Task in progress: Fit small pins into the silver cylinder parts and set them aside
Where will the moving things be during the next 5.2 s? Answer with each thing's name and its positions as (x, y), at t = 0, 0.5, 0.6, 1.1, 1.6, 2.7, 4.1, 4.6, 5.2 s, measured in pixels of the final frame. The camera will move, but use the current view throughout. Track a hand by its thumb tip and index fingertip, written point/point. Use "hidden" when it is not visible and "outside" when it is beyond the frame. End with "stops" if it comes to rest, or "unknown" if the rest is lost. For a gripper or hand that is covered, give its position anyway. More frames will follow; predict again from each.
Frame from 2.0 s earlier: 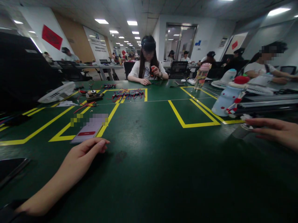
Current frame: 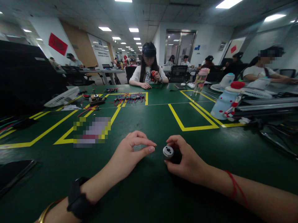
silver metal cylinder: (168, 154) (169, 153) (170, 153) (197, 138) (236, 136) (236, 136) (236, 136) (239, 133) (166, 158)
left hand: (155, 149)/(157, 147) (149, 150)/(152, 149) (135, 142)/(138, 146) (119, 140)/(121, 144) (121, 140)/(123, 144) (121, 141)/(123, 145) stops
right hand: (168, 163)/(167, 144) (169, 161)/(167, 144) (170, 161)/(167, 147) (195, 142)/(195, 131) (220, 140)/(222, 126) (243, 129)/(247, 129) unknown

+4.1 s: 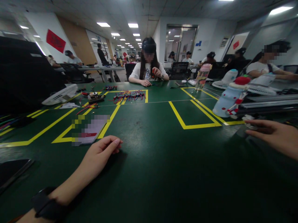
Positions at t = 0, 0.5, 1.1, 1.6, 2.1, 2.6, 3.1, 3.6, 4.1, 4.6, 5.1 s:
silver metal cylinder: (246, 131) (246, 130) (167, 157) (165, 156) (171, 151) (221, 128) (247, 130) (247, 130) (247, 130) (247, 130) (244, 130)
left hand: (121, 141)/(123, 144) (120, 140)/(122, 143) (121, 141)/(122, 144) (165, 153)/(170, 151) (159, 159)/(163, 152) (113, 137)/(116, 136) (108, 139)/(111, 138) (110, 141)/(113, 141) stops

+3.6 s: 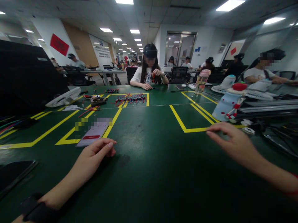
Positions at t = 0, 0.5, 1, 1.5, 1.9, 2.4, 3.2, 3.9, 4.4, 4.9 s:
silver metal cylinder: (247, 133) (247, 133) (247, 133) (242, 134) (243, 134) (180, 150) (167, 155) (175, 151) (177, 148) (244, 131)
left hand: (114, 144)/(117, 144) (115, 144)/(117, 144) (114, 145)/(117, 144) (114, 144)/(116, 144) (113, 145)/(116, 144) (115, 145)/(117, 145) (167, 151)/(174, 151) (159, 153)/(163, 150) (117, 137)/(120, 136) (118, 138)/(118, 137)
right hand: (210, 135)/(208, 133) (250, 130)/(253, 129) (249, 129)/(253, 129) (243, 135)/(250, 129) (239, 133)/(251, 131) (185, 156)/(185, 144) (168, 167)/(168, 145) (174, 160)/(172, 145) (177, 152)/(177, 140) (237, 132)/(246, 126)

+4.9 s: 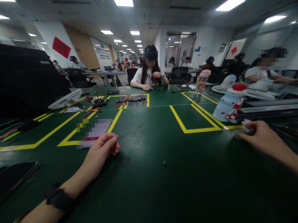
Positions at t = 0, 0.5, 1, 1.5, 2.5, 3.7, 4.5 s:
silver metal cylinder: (245, 131) (244, 134) (244, 134) (244, 134) (244, 134) (170, 160) (168, 156)
left hand: (118, 139)/(118, 138) (118, 140)/(120, 138) (118, 139)/(120, 138) (118, 140)/(120, 138) (118, 141)/(120, 139) (120, 141)/(122, 141) (161, 146)/(163, 148)
right hand: (237, 133)/(247, 127) (166, 168)/(163, 163) (247, 127)/(249, 127) (248, 126)/(253, 127) unknown

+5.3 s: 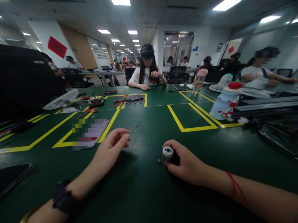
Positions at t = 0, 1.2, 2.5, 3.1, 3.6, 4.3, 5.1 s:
silver metal cylinder: (168, 154) (236, 130) (236, 130) (236, 130) (236, 130) (162, 157) (163, 155)
left hand: (130, 136)/(131, 134) (120, 139)/(120, 139) (122, 140)/(122, 139) (121, 140)/(122, 139) (122, 140)/(122, 140) (123, 140)/(124, 141) (160, 145)/(161, 145)
right hand: (169, 164)/(164, 151) (164, 166)/(160, 154) (241, 126)/(242, 124) (233, 133)/(241, 122) (231, 131)/(239, 124) (165, 168)/(160, 153) (167, 166)/(163, 147)

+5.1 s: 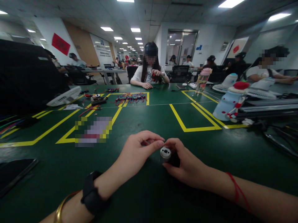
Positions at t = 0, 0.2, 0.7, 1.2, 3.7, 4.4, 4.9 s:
silver metal cylinder: (165, 155) (171, 153) (171, 152) (249, 133) (248, 137) (219, 135) (165, 153)
left hand: (162, 144)/(163, 144) (159, 156)/(164, 155) (147, 149)/(151, 144) (125, 135)/(128, 138) (125, 139)/(128, 140) (126, 139)/(130, 141) (130, 142)/(132, 144)
right hand: (169, 166)/(165, 147) (173, 163)/(168, 146) (173, 162)/(168, 147) (240, 136)/(248, 129) (252, 132)/(261, 134) (219, 139)/(223, 130) (165, 164)/(167, 151)

